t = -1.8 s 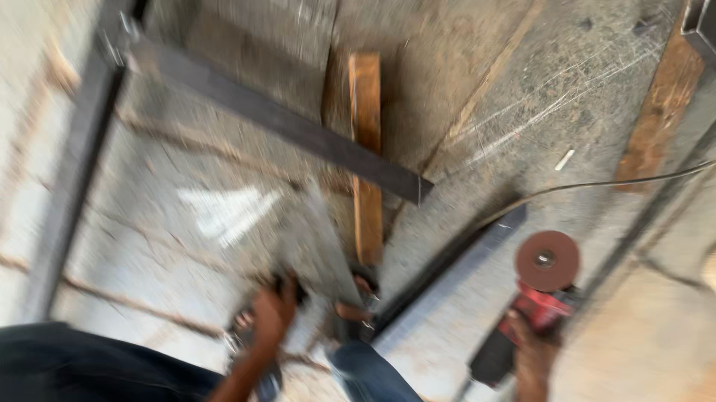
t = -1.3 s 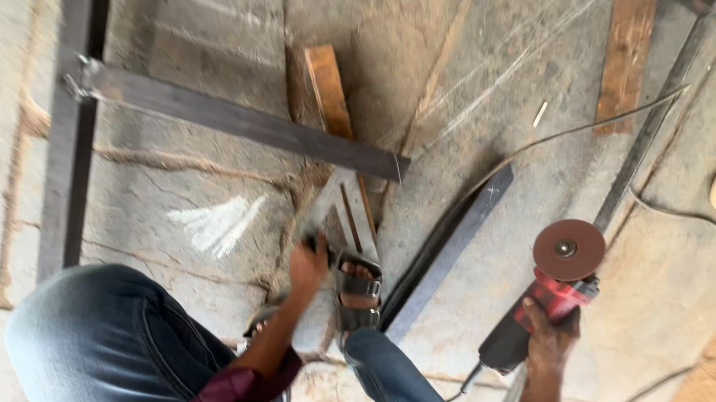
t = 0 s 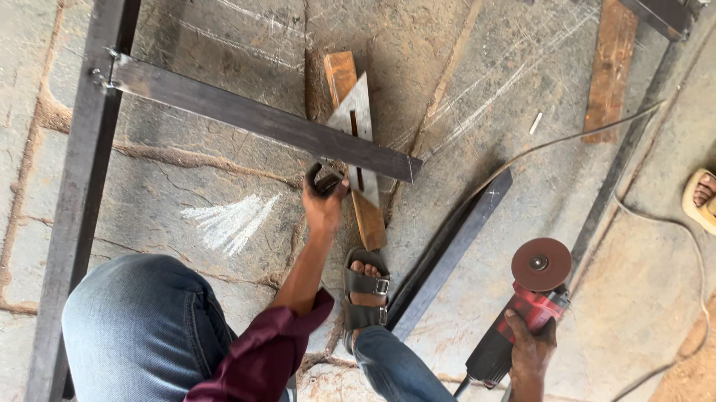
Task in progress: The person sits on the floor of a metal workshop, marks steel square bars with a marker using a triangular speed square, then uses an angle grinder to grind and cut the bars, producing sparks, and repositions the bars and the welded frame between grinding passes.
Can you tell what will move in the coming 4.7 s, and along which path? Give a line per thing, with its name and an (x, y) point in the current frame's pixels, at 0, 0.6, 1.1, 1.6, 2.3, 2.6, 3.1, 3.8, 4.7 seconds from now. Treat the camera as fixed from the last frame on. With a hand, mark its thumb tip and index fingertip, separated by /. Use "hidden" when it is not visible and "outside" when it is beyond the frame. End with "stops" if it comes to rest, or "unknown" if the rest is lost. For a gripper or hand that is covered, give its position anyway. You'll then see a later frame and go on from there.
red and black angle grinder: (524, 315) (546, 353) (541, 334) (481, 291) (489, 287) (510, 292) (498, 259) (494, 249) (490, 252)
triangular metal speed square: (349, 140) (334, 132) (327, 119) (344, 106) (335, 119) stops
left hand: (346, 178)/(322, 162) (354, 152)/(330, 132) (354, 153)/(341, 132) (336, 182)/(321, 164) (343, 141)/(298, 153) (347, 138)/(309, 143) (344, 153)/(311, 150) (345, 143)/(312, 146) (345, 150)/(309, 146)
right hand: (509, 313)/(535, 300) (532, 349)/(551, 339) (522, 335)/(534, 322) (471, 290)/(483, 279) (473, 293)/(495, 278) (489, 301)/(511, 282) (478, 267)/(501, 248) (474, 263)/(504, 233) (470, 263)/(492, 235)

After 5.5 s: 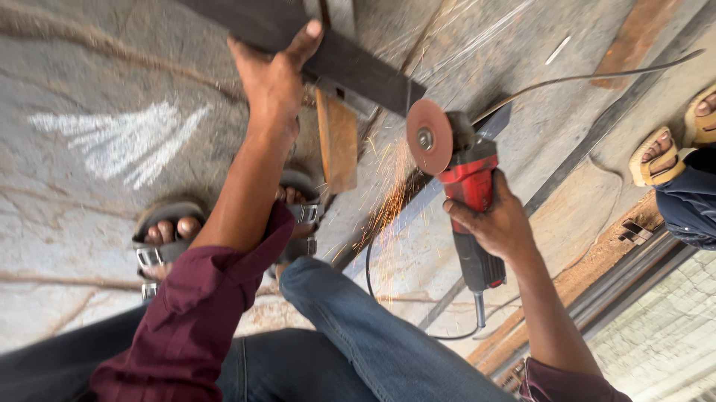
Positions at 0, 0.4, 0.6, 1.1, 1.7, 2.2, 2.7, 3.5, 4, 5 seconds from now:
red and black angle grinder: (469, 195) (461, 190) (460, 184) (463, 179) (462, 185) (465, 175) (463, 169) (467, 166) (472, 157) (464, 187)
left hand: (315, 29)/(254, 16) (310, 32)/(251, 13) (309, 32)/(249, 14) (312, 35)/(248, 19) (313, 34)/(248, 18) (316, 34)/(246, 23) (316, 33)/(252, 20) (322, 28)/(264, 20) (325, 26)/(270, 22) (319, 26)/(264, 18)
right hand: (448, 208)/(474, 176) (439, 201)/(472, 173) (439, 197)/(469, 171) (438, 194)/(470, 167) (438, 199)/(473, 172) (439, 189)/(475, 162) (439, 182)/(477, 157) (444, 179)/(474, 153) (447, 170)/(476, 145) (441, 201)/(474, 175)

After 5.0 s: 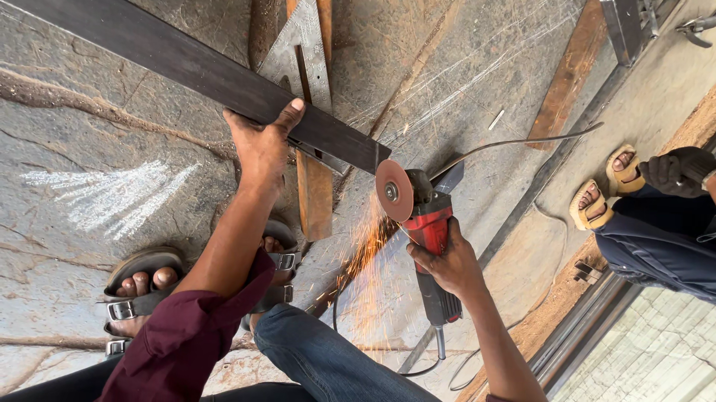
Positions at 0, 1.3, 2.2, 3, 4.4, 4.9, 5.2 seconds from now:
red and black angle grinder: (428, 236) (431, 211) stops
left hand: (299, 102)/(250, 93) (302, 101)/(251, 97) (304, 99)/(255, 95) (304, 98)/(259, 94) (308, 97)/(266, 97) stops
right hand: (409, 249)/(436, 225) (410, 222)/(436, 193) (408, 230)/(435, 206) (409, 229)/(427, 205) (401, 225)/(412, 203) (403, 222)/(431, 201) (405, 224)/(432, 202)

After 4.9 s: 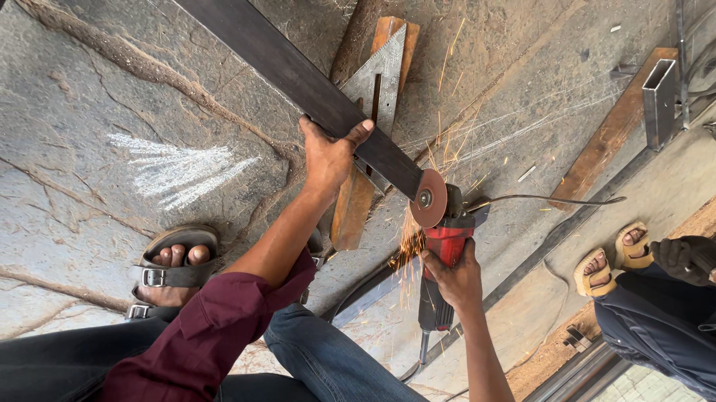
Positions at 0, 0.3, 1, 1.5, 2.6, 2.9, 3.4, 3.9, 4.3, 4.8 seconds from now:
red and black angle grinder: (444, 249) (447, 250) (459, 237) (456, 244) (449, 257) (446, 253) (446, 250) (445, 252) (445, 253) (439, 258)
right hand: (424, 253)/(453, 239) (425, 255)/(453, 239) (441, 244)/(460, 223) (440, 249)/(454, 235) (431, 261)/(452, 245) (426, 261)/(454, 243) (424, 257)/(452, 237) (424, 259)/(451, 240) (424, 258)/(450, 241) (420, 262)/(446, 243)

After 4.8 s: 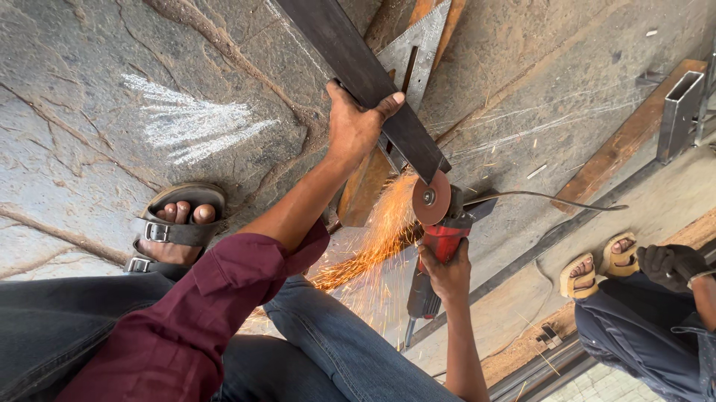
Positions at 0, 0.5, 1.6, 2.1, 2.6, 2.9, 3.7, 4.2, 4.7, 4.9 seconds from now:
red and black angle grinder: (441, 245) (451, 235) (463, 223) (469, 216) (471, 215) (470, 218) (466, 224) (463, 225) (461, 229) (455, 237)
right hand: (422, 247)/(448, 231) (431, 240)/(454, 225) (445, 226)/(468, 208) (452, 221)/(474, 199) (448, 225)/(473, 205) (450, 226)/(474, 211) (447, 234)/(470, 211) (441, 235)/(470, 214) (485, 226)/(464, 219) (435, 244)/(460, 232)

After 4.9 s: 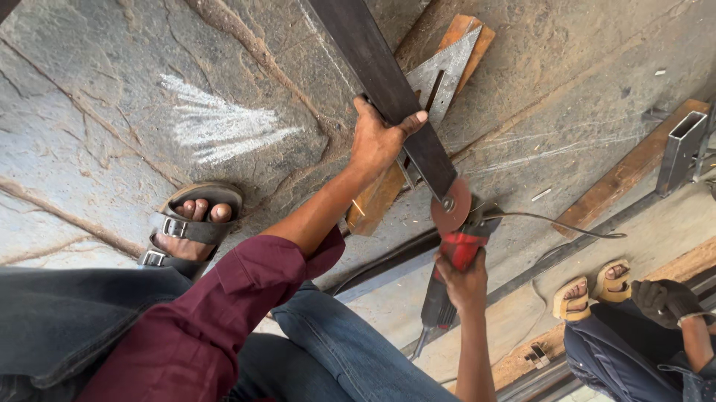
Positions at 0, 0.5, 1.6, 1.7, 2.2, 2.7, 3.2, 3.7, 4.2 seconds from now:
red and black angle grinder: (458, 252) (453, 263) (448, 256) (448, 251) (439, 254) (433, 273) (443, 214) (402, 264) (418, 248)
left hand: (425, 113)/(382, 100) (415, 117)/(374, 99) (405, 115)/(364, 93) (402, 113)/(362, 91) (400, 105)/(362, 80) (384, 114)/(378, 91) (383, 118)/(384, 109) (376, 108)/(376, 102) (382, 105)/(384, 100)
right hand: (438, 258)/(462, 248) (433, 266)/(457, 255) (431, 263)/(449, 245) (433, 258)/(451, 237) (419, 262)/(444, 246) (416, 279)/(452, 266) (420, 232)/(482, 213) (385, 269)/(413, 258) (405, 249)/(421, 236)

